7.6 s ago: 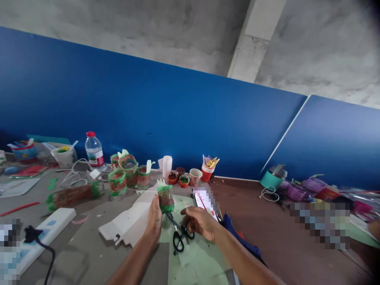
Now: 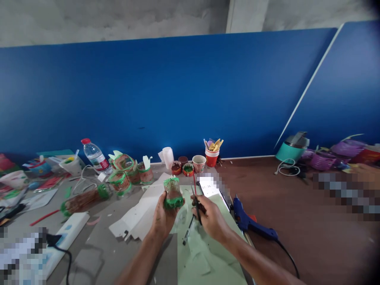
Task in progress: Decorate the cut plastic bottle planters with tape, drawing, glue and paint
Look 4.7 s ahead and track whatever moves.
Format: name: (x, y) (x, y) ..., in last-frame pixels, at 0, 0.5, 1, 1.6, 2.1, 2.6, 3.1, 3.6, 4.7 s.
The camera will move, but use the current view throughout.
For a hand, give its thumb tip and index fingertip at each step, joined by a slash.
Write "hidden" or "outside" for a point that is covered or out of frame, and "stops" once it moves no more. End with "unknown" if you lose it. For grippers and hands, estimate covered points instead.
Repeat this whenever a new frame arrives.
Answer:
small brown bottle planter with green trim: (173, 192) (173, 192) (171, 189) (170, 188) (166, 187) (165, 186) (166, 187) (180, 197) (167, 189)
black-handled scissors: (196, 203) (192, 206) (192, 206) (192, 206) (189, 216) (190, 213) (190, 214) (192, 204) (194, 212)
left hand: (167, 192)/(173, 189) (167, 190)/(172, 189) (166, 190)/(169, 190) (161, 188)/(172, 186) (158, 188)/(167, 183) (157, 187)/(166, 183) (160, 187)/(167, 185) (169, 193)/(176, 192) (159, 189)/(167, 185)
right hand: (193, 209)/(190, 204) (192, 215)/(189, 212) (191, 216)/(189, 213) (190, 218)/(189, 214) (197, 225)/(185, 224) (197, 217)/(185, 221) (197, 220)/(184, 220) (197, 212)/(186, 212) (202, 216)/(187, 216)

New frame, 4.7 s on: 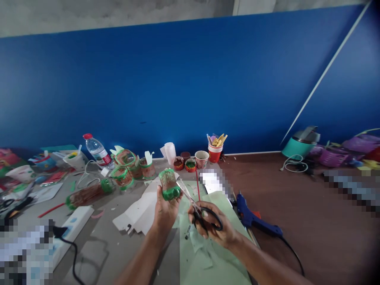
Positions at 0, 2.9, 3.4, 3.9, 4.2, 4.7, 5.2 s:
small brown bottle planter with green trim: (169, 184) (163, 181) (158, 180) (161, 181) (163, 180) (167, 180) (166, 179)
black-handled scissors: hidden (193, 210) (190, 220) (183, 225) (180, 225) (181, 223) (180, 226)
left hand: (161, 185)/(169, 181) (169, 185)/(162, 178) (166, 186)/(156, 177) (168, 185)/(157, 177) (168, 186)/(162, 177) (160, 185)/(169, 184) (158, 184)/(168, 184)
right hand: (205, 212)/(190, 212) (197, 215)/(194, 208) (194, 222)/(188, 208) (195, 230)/(187, 209) (196, 228)/(187, 208) (198, 228)/(189, 210) (194, 227)/(190, 219)

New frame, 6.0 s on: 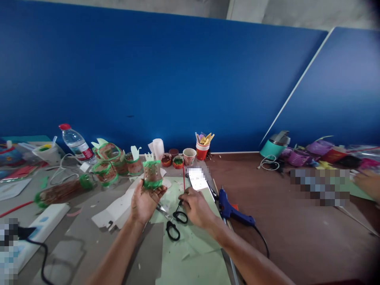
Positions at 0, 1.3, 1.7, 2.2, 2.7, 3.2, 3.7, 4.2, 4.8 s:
small brown bottle planter with green trim: (153, 174) (154, 174) (156, 176) (160, 177) (162, 178) (159, 177) (172, 183) stops
black and clear pen: (180, 203) (186, 183) (178, 193) (190, 188) (190, 184) (196, 192) (196, 204) stops
left hand: (144, 177)/(155, 177) (146, 178)/(157, 178) (147, 179)/(159, 179) (151, 181)/(163, 180) (153, 181)/(164, 182) (151, 180)/(161, 181) (165, 187)/(173, 186) (166, 188)/(173, 185) (167, 189)/(174, 185)
right hand: (185, 202)/(178, 201) (183, 202)/(179, 201) (184, 198)/(180, 196) (184, 191)/(180, 184) (205, 176)/(189, 179) (188, 190)/(185, 187) (189, 200)/(180, 190) stops

